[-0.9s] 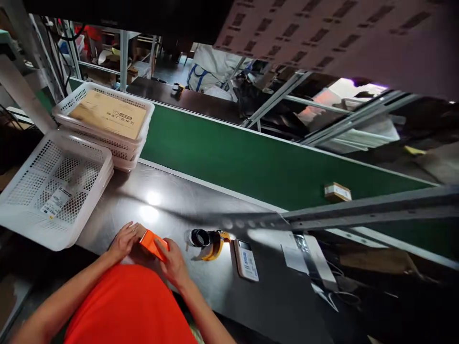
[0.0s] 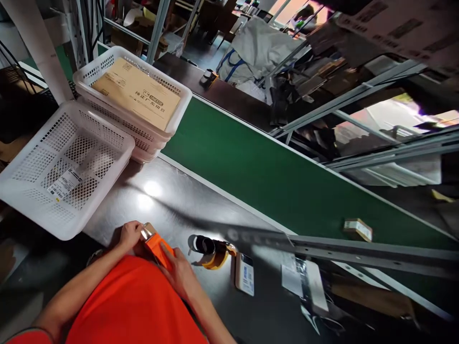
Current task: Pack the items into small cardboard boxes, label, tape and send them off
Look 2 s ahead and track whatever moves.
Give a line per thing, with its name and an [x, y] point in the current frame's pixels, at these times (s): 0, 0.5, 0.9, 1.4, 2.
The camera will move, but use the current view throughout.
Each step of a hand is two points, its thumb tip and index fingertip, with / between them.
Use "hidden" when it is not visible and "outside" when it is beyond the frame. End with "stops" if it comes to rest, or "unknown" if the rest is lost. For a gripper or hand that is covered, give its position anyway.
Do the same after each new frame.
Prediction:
orange tape dispenser: [161, 249] [154, 241] [153, 242] [158, 246] [189, 282]
small cardboard box: [146, 237] [140, 238] [140, 239] [143, 243] [152, 246]
left hand: [142, 227]/[143, 231] [139, 222]/[140, 227] [142, 222]/[142, 222] [150, 224]/[150, 221] [152, 222]/[148, 224]
right hand: [162, 265]/[159, 243] [158, 256]/[154, 238] [158, 254]/[153, 236] [158, 256]/[153, 238] [180, 292]/[175, 270]

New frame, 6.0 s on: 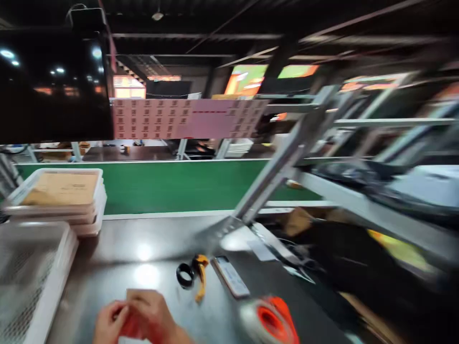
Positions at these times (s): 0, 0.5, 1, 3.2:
printed shipping label: [133, 339] [137, 342] outside [142, 312]

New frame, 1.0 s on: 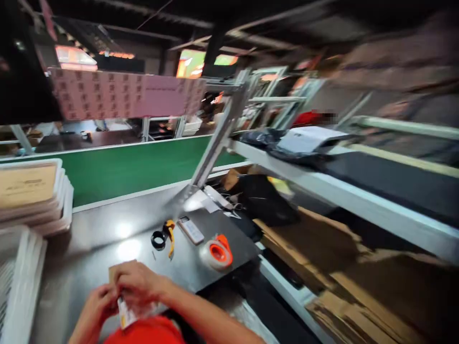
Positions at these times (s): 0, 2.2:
printed shipping label: [127, 311] [126, 285]
left hand: [122, 289]/[120, 297] [108, 320]/[117, 308]
right hand: [118, 294]/[119, 292] [123, 281]/[119, 264]

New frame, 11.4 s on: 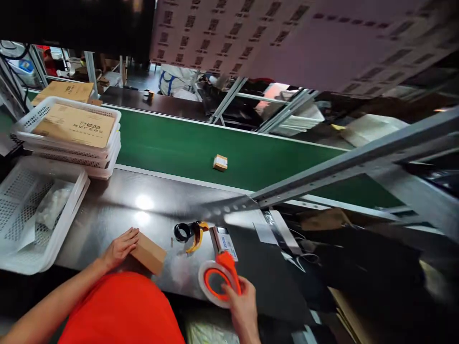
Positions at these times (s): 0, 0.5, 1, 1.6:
small cardboard box: [148, 253] [138, 247] [132, 242] [136, 243]
left hand: [134, 243]/[141, 237] [131, 242]/[138, 237] [139, 233]/[141, 244] [131, 225]/[129, 233]

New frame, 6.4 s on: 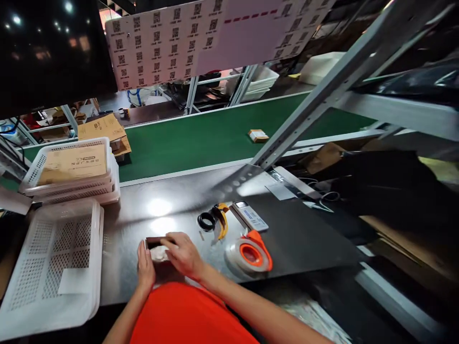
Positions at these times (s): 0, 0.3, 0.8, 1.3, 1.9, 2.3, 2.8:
orange tape dispenser: [250, 255] [250, 255] [250, 255] [258, 280] [187, 261] [189, 262] [188, 266]
small cardboard box: [162, 257] [167, 255] [174, 251] [173, 264] [162, 261] [155, 263] hidden
left hand: [146, 251]/[143, 242] [158, 249]/[156, 245] [165, 249]/[162, 234] [162, 267]/[165, 252] [154, 252]/[161, 255] [158, 249]/[165, 255] unknown
right hand: [168, 252]/[163, 245] [180, 270]/[175, 255] [186, 246]/[186, 240] [259, 272]/[256, 270] [195, 262]/[174, 255] [195, 264]/[173, 257] [191, 266]/[169, 258]

